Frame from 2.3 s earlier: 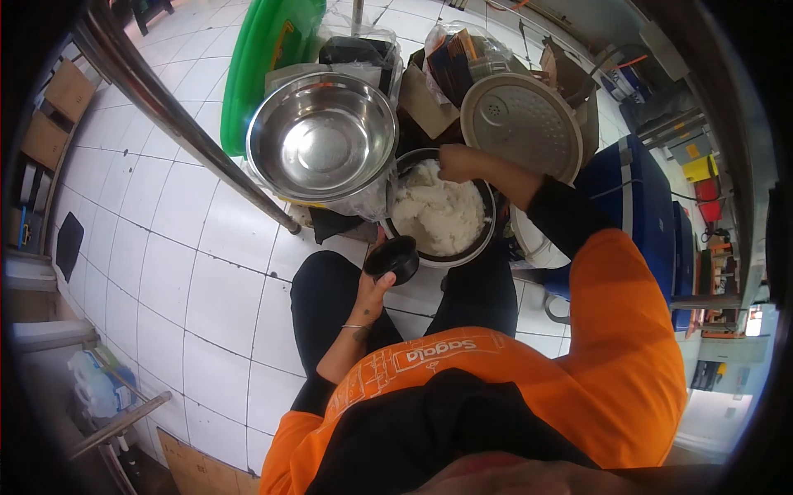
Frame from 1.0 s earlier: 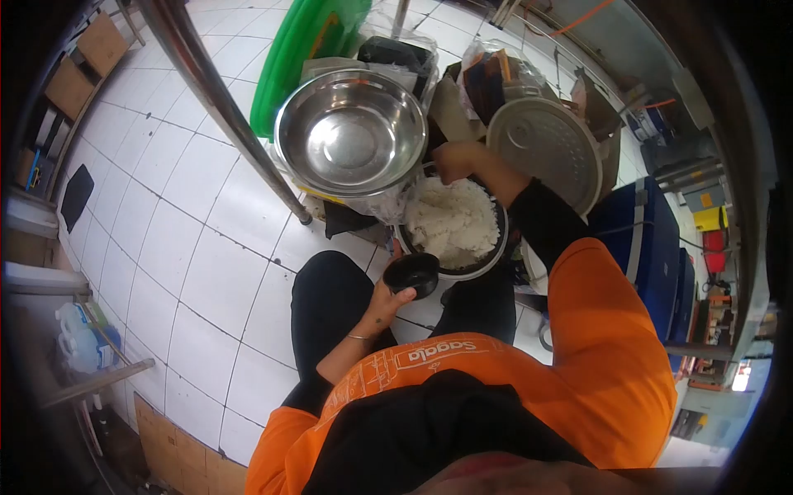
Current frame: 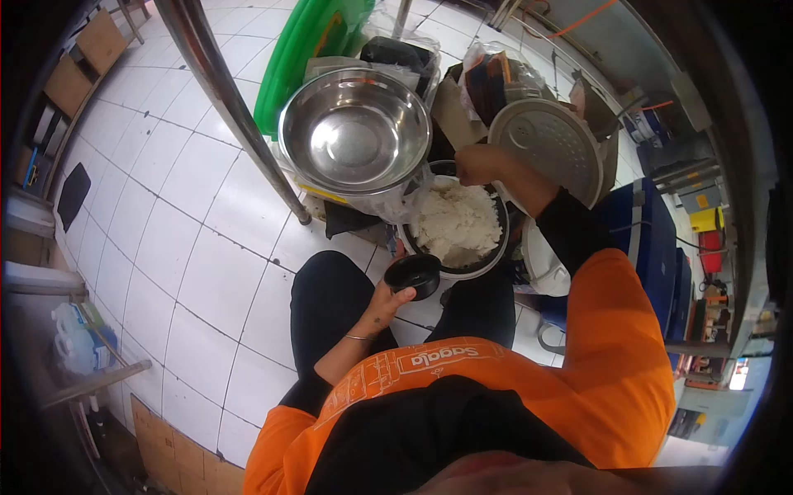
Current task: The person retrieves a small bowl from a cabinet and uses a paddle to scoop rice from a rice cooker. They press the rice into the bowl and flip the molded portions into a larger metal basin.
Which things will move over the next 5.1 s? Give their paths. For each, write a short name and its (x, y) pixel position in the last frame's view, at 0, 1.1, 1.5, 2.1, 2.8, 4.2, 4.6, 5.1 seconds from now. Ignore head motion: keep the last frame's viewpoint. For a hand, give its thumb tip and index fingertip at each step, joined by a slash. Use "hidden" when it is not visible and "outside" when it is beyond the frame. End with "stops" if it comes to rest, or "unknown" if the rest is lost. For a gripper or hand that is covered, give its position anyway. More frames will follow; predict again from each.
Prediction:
white rice paddle: (444, 182) (504, 209) (487, 213) (462, 218) hidden (436, 201) (459, 191) (454, 206)
right hand: (467, 181)/(471, 181) (520, 207)/(526, 215) (471, 201)/(478, 203) (493, 226)/(493, 224) (459, 183)/(462, 176) (447, 213)/(452, 206) (477, 204)/(481, 200) (452, 194)/(442, 182)

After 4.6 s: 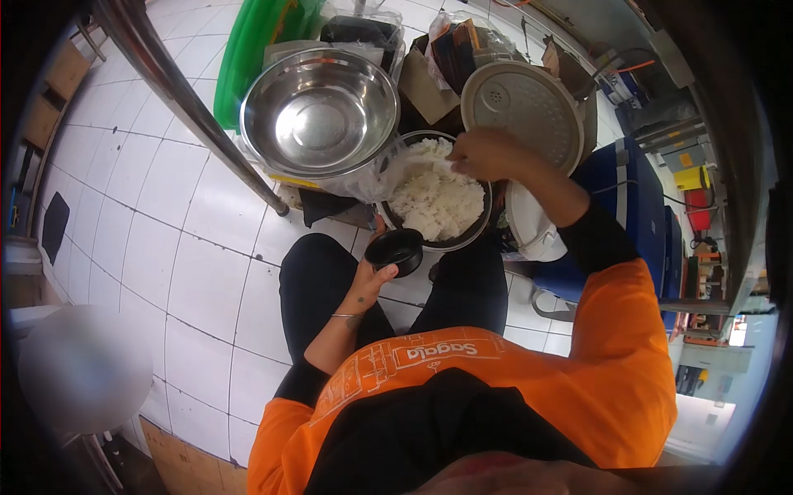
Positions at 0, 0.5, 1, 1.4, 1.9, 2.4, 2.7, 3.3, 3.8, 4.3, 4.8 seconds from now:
white rice paddle: (434, 162) (430, 179) (427, 194) (420, 149) (408, 165) (419, 203) (435, 162) (412, 185) (430, 197) (414, 196) hidden
right hand: (454, 173)/(458, 169) (427, 166)/(416, 155) (455, 205)/(451, 196) (447, 150)/(445, 144) (421, 171)/(419, 160) (444, 215)/(450, 208) (456, 167)/(462, 162) (429, 196)/(431, 190) (460, 197)/(454, 190) (450, 195)/(431, 190) (413, 206)/(414, 202)

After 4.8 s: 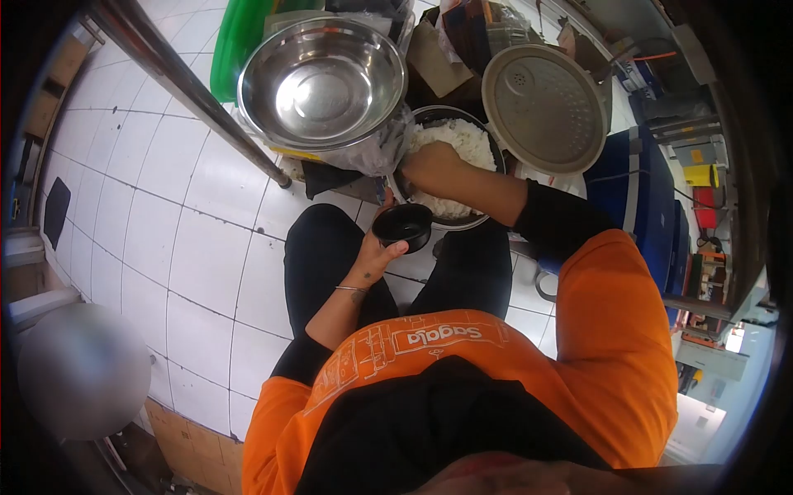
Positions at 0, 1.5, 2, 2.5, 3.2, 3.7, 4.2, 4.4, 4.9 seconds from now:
small black bowl: (403, 226) (404, 225) (405, 233) (408, 241) (404, 236) (452, 179) (445, 191) (411, 204) (416, 235)
white rice paddle: hidden (413, 186) (479, 182) (446, 180) (446, 183) (487, 175) (486, 169) (494, 156) (456, 187)
molded white rice portion: hidden hidden hidden hidden hidden (461, 182) (445, 192) (413, 208) (418, 239)
left hand: (408, 246)/(392, 196) (405, 245)/(395, 196) (408, 251)/(402, 205) (413, 262)/(404, 217) (411, 252)/(398, 213) (474, 207)/(444, 162) (461, 216)/(440, 166) (436, 230)/(407, 182) (432, 260)/(410, 215)
right hand: (419, 181)/(421, 178) (439, 200)/(438, 198) (515, 192)/(511, 186) (460, 178)/(465, 173) (454, 183)/(457, 181) (510, 197)/(517, 190) (518, 177)/(516, 177) (516, 163)/(522, 159) (476, 211)/(478, 201)

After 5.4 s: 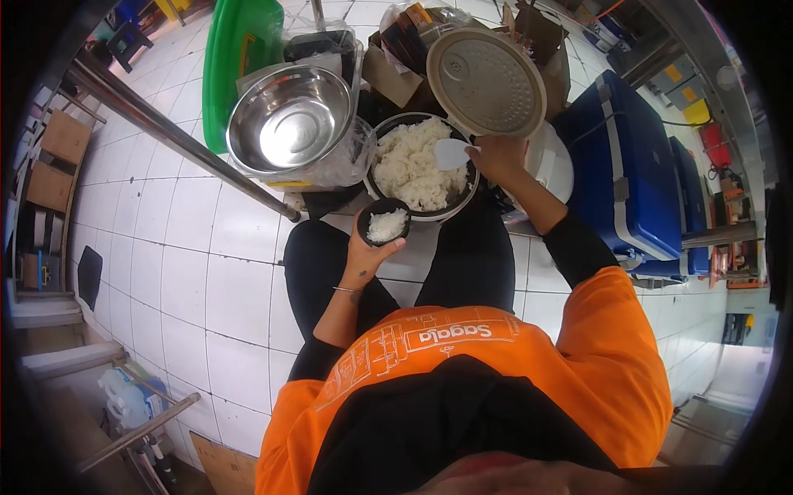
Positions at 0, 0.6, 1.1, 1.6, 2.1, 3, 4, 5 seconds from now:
small black bowl: (384, 223) (384, 225) (376, 224) (382, 220) (384, 219) (416, 160) (422, 171) (307, 99)
white rice paddle: (454, 153) (428, 148) (416, 157) (406, 156) (418, 157) (444, 161) (429, 168) (472, 143)
molded white rice portion: (387, 225) (387, 227) (380, 226) (386, 223) (388, 221) (417, 147) hidden (307, 89)
left hand: (404, 242)/(378, 207) (402, 243)/(378, 208) (396, 243)/(369, 206) (399, 239)/(375, 201) (403, 237)/(379, 202) (437, 177)/(409, 146) (436, 191)/(415, 141) (345, 110)/(292, 94)
right hand: (470, 152)/(480, 149) (432, 149)/(439, 144) (437, 149)/(447, 145) (408, 153)/(416, 146) (401, 161)/(412, 162) (459, 177)/(454, 165) (449, 186)/(453, 204) (495, 161)/(496, 189)

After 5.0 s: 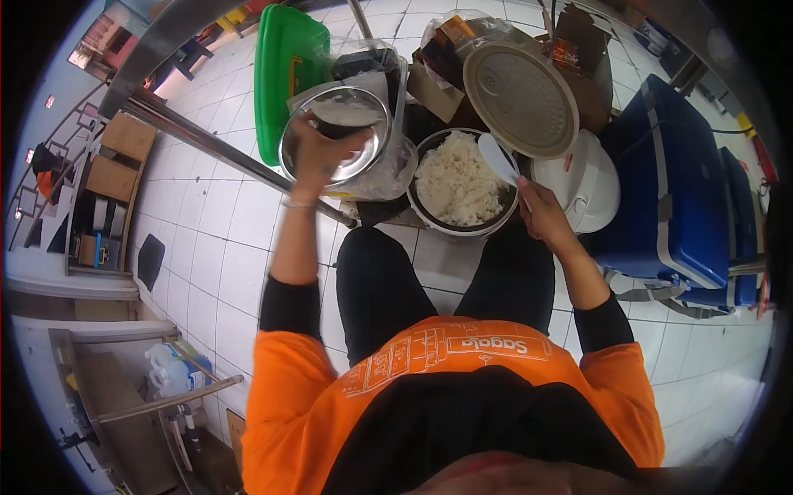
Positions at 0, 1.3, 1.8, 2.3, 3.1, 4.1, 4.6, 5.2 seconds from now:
small black bowl: (339, 124) (416, 231) (412, 228) (408, 222) (406, 220) (402, 217) (404, 220) (410, 214)
white rice paddle: (499, 161) (469, 121) (466, 179) (501, 163) (454, 159) hidden hidden (474, 155)
molded white rice portion: (343, 113) (331, 143) stops
left hand: (372, 134)/(329, 118) (399, 231)/(417, 222) (392, 229)/(413, 217) (388, 223)/(405, 210) (386, 219)/(404, 207) (381, 217)/(401, 205) (382, 219)/(401, 206) (404, 209)/(407, 204)
right hand: (521, 179)/(524, 207) (490, 130)/(492, 126) (490, 188)/(493, 183) (517, 163)/(528, 166) (470, 140)/(483, 150) (452, 172)/(462, 175) (451, 179)/(457, 183) (478, 157)/(482, 166)

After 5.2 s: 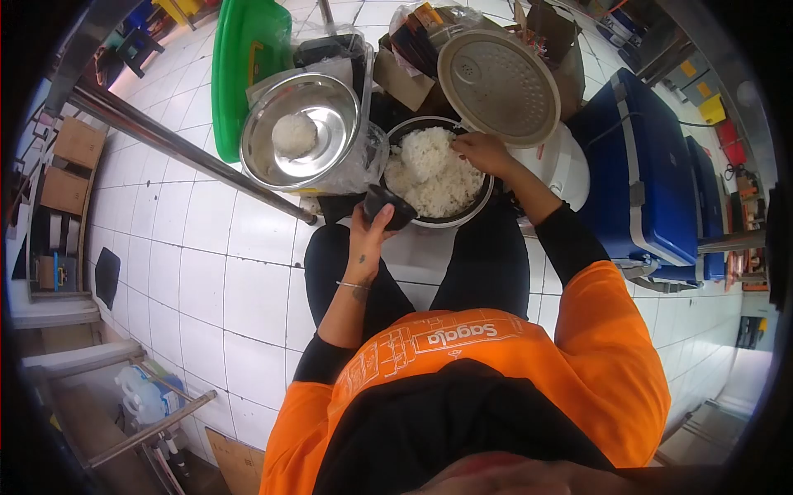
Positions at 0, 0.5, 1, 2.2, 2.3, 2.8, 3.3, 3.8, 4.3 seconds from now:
small black bowl: (388, 208) (425, 158) (422, 163) (428, 188) (426, 186) (427, 176) (418, 163) (434, 164) (433, 160)
white rice paddle: (449, 144) (467, 159) (449, 164) (455, 195) (449, 195) (454, 180) (449, 172) (452, 174) (468, 179)
left hand: (383, 204)/(381, 197) (408, 140)/(434, 146) (405, 138)/(427, 142) (437, 173)/(411, 169) (435, 176)/(410, 169) (428, 151)/(420, 160) (407, 137)/(429, 154) (437, 145)/(433, 148) (423, 143)/(430, 142)
right hand: (454, 146)/(456, 155) (491, 177)/(482, 162) (471, 179)/(473, 208) (463, 203)/(473, 204) (456, 198)/(463, 202) (469, 194)/(478, 196) (468, 187)/(461, 205) (460, 184)/(474, 220) (475, 179)/(475, 203)

